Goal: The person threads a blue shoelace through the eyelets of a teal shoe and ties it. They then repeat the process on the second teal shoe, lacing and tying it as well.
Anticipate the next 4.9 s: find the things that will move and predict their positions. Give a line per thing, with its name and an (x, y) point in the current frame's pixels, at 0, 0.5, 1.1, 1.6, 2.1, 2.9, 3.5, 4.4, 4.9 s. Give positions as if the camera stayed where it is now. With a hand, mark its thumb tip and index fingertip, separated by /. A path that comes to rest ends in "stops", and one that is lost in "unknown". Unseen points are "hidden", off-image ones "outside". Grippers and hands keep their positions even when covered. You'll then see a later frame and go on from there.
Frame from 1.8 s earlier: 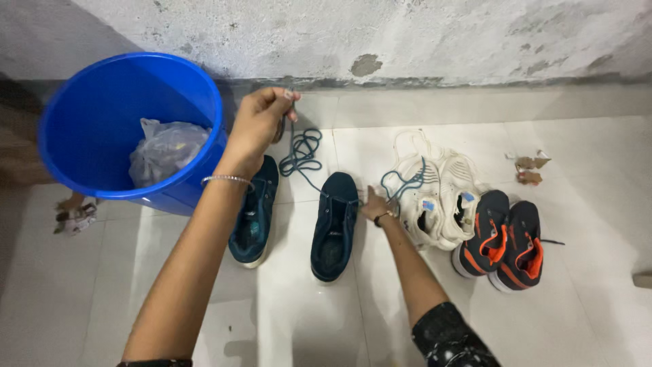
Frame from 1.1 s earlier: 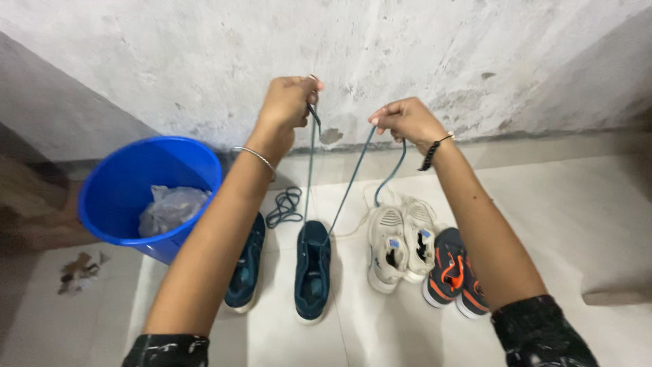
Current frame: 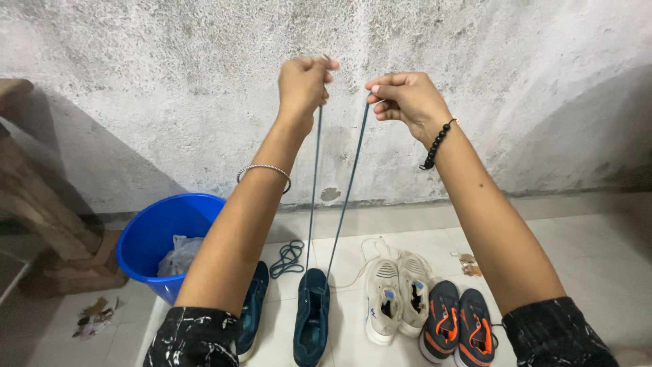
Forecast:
teal shoe: (312, 317) (312, 317) (312, 317) (312, 317) (312, 317) (319, 316) (323, 317) (325, 305) (337, 302)
blue shoelace: (312, 219) (316, 213) (306, 213) (300, 231) (321, 284) (317, 301) (321, 302) (335, 306) (326, 288)
left hand: (325, 62)/(336, 68) (332, 54)/(342, 67) (313, 39)/(308, 20) (293, 51)/(299, 53) (269, 211)/(268, 191) (311, 302)/(309, 294) (310, 302)/(312, 293) (313, 291)/(314, 291) (265, 285)/(268, 288)
right hand: (376, 87)/(369, 87) (360, 72)/(358, 71) (374, 57)/(370, 54) (377, 77)/(368, 78) (374, 194)/(378, 198) (319, 297)/(319, 295) (319, 298)/(321, 296) (307, 342)/(315, 319) (326, 348)/(324, 318)

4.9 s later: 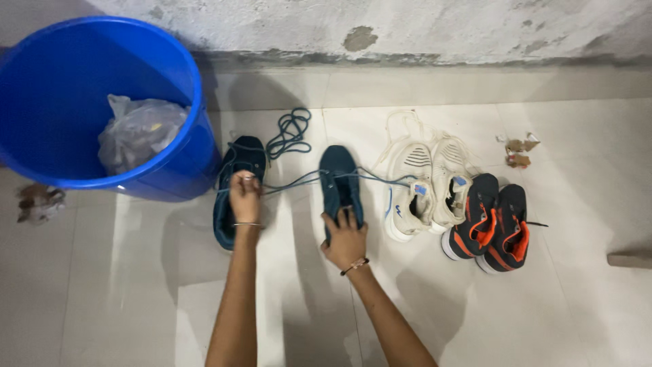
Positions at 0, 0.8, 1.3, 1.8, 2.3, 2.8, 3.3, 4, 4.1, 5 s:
teal shoe: (341, 198) (352, 189) (354, 189) (339, 200) (333, 205) (340, 207) stops
blue shoelace: (324, 174) (302, 187) (313, 186) (313, 186) (314, 181) (303, 185) stops
left hand: (248, 173)/(253, 177) (88, 274)/(83, 271) (91, 279)/(91, 274) (271, 157)/(273, 147) (303, 171)/(306, 169) (337, 188)/(334, 187) (336, 185)/(335, 186) (338, 189)/(336, 185) stops
right hand: (325, 244)/(324, 214) (337, 233)/(338, 205) (340, 234)/(340, 205) (332, 254)/(327, 226) (339, 217)/(345, 201) (347, 197)/(354, 186) (352, 193)/(352, 184) (349, 193)/(350, 182) (349, 193)/(350, 182) (350, 186)/(351, 184)

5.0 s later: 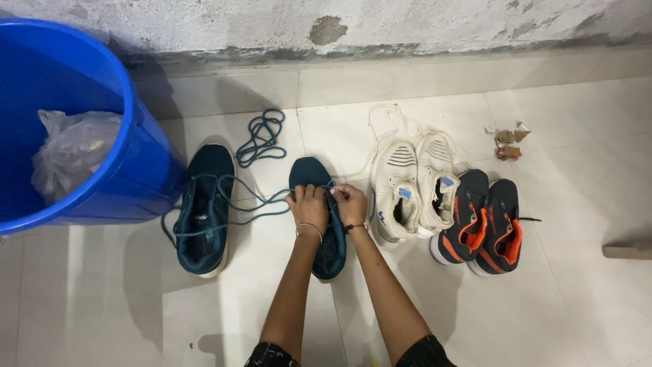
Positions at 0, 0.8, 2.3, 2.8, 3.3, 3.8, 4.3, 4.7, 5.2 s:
teal shoe: (323, 218) (320, 224) (317, 209) stops
blue shoelace: (285, 195) (342, 192) (316, 181) (313, 181) (310, 181) (307, 186) (311, 187) stops
left hand: (322, 198)/(323, 192) (311, 211)/(287, 175) (318, 213)/(297, 191) (310, 208)/(300, 186) (307, 207)/(297, 187) (299, 194)/(297, 196) (282, 179)/(273, 183) (298, 183)/(291, 185) (299, 182)/(285, 195)
right hand: (335, 193)/(335, 190) (571, 164)/(581, 164) (342, 181)/(330, 177) (314, 189)/(316, 185) (313, 191)/(317, 181) (313, 201)/(304, 186) (301, 259)/(301, 234) stops

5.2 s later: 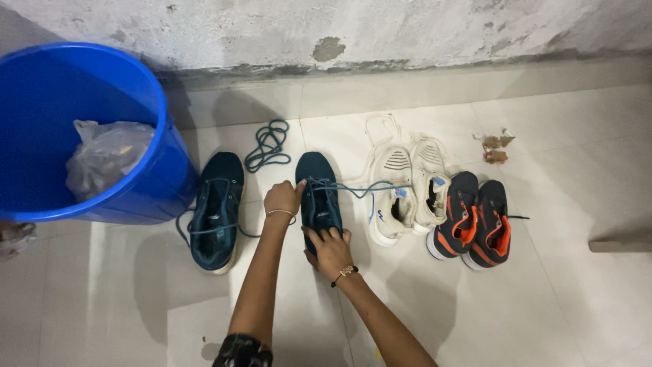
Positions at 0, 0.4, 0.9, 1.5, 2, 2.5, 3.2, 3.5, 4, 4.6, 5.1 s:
blue shoelace: (319, 186) (315, 184) (315, 181) (289, 188) (280, 192) (302, 185) (281, 181) (276, 200) (290, 198) (309, 180) (302, 180)
left hand: (303, 182)/(290, 195) (274, 166)/(281, 175) (285, 194)/(282, 199) (101, 147)/(114, 134) (252, 227)/(240, 233) (291, 191)/(291, 195) (265, 139)/(278, 137) (211, 148)/(223, 149) (237, 177)/(215, 158) (317, 189)/(315, 189) (311, 188)/(310, 187)
right hand: (307, 250)/(304, 227) (307, 250)/(303, 226) (308, 251)/(305, 227) (309, 253)/(302, 228) (307, 251)/(302, 229) (309, 250)/(301, 229) (268, 213)/(274, 181) (315, 215)/(306, 217) (362, 200)/(361, 200) (322, 191)/(323, 186) (327, 187)/(326, 182)

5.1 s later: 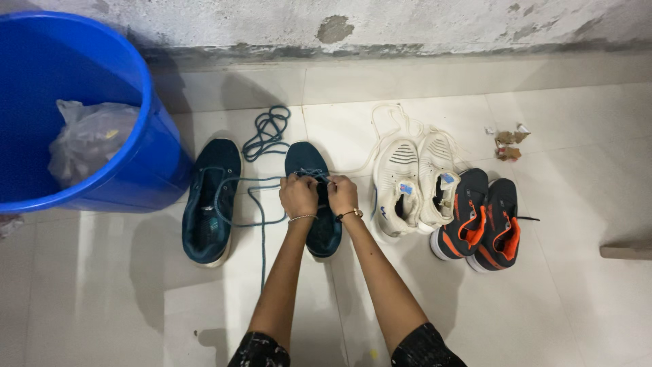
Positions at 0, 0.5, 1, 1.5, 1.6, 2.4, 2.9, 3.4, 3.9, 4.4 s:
teal shoe: (319, 201) (318, 200) (320, 198) (322, 200) (319, 200) (306, 205) (310, 205) (319, 205) (327, 202) (331, 203)
blue shoelace: (305, 174) (283, 179) (282, 178) (285, 178) (313, 178) (319, 182) (308, 182) (322, 181) (329, 179) (332, 181)
left hand: (313, 183)/(312, 182) (316, 186)/(317, 187) (318, 186)/(319, 184) (322, 190)/(319, 183) (321, 204)/(307, 184) (284, 212)/(277, 202) (295, 214)/(273, 186) (307, 210)/(291, 200) (325, 215)/(310, 186) (326, 204)/(313, 187)
right hand: (331, 182)/(329, 176) (329, 184)/(327, 178) (326, 187)/(327, 179) (333, 177)/(331, 177) (357, 162)/(356, 165) (511, 168)/(506, 159) (331, 179)/(331, 177) (368, 179)/(370, 180) (372, 180)/(373, 181) (365, 188)/(359, 182)

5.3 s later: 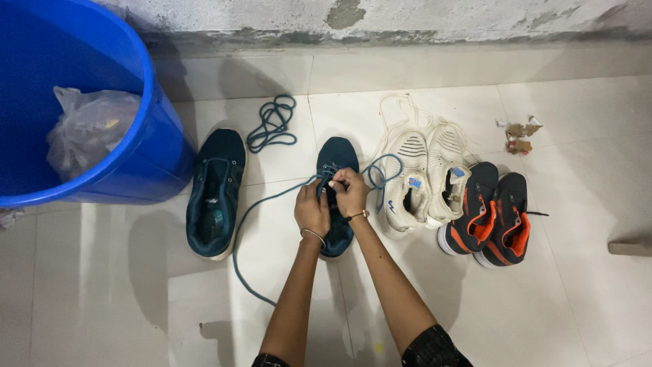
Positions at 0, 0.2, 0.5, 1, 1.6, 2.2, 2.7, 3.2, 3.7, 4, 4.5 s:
blue shoelace: (328, 173) (327, 174) (327, 173) (331, 173) (333, 179) (320, 190) (304, 190) (314, 181) (317, 173) (310, 195) (312, 197)
left hand: (322, 191)/(319, 180) (320, 190)/(318, 180) (322, 188)/(318, 179) (330, 186)/(322, 179) (298, 156)/(298, 159) (291, 192)/(295, 173) (256, 235)/(255, 238) (308, 185)/(310, 171) (297, 146)/(307, 154) (264, 156)/(275, 159) (287, 180)/(278, 180)
right hand: (331, 183)/(336, 179) (331, 182)/(341, 179) (331, 180)/(339, 177) (337, 187)/(344, 168) (319, 245)/(321, 223) (322, 246)/(323, 226) (316, 245)/(316, 226) (315, 245)/(316, 227) (302, 204)/(304, 185) (354, 207)/(349, 205) (384, 195)/(383, 194)

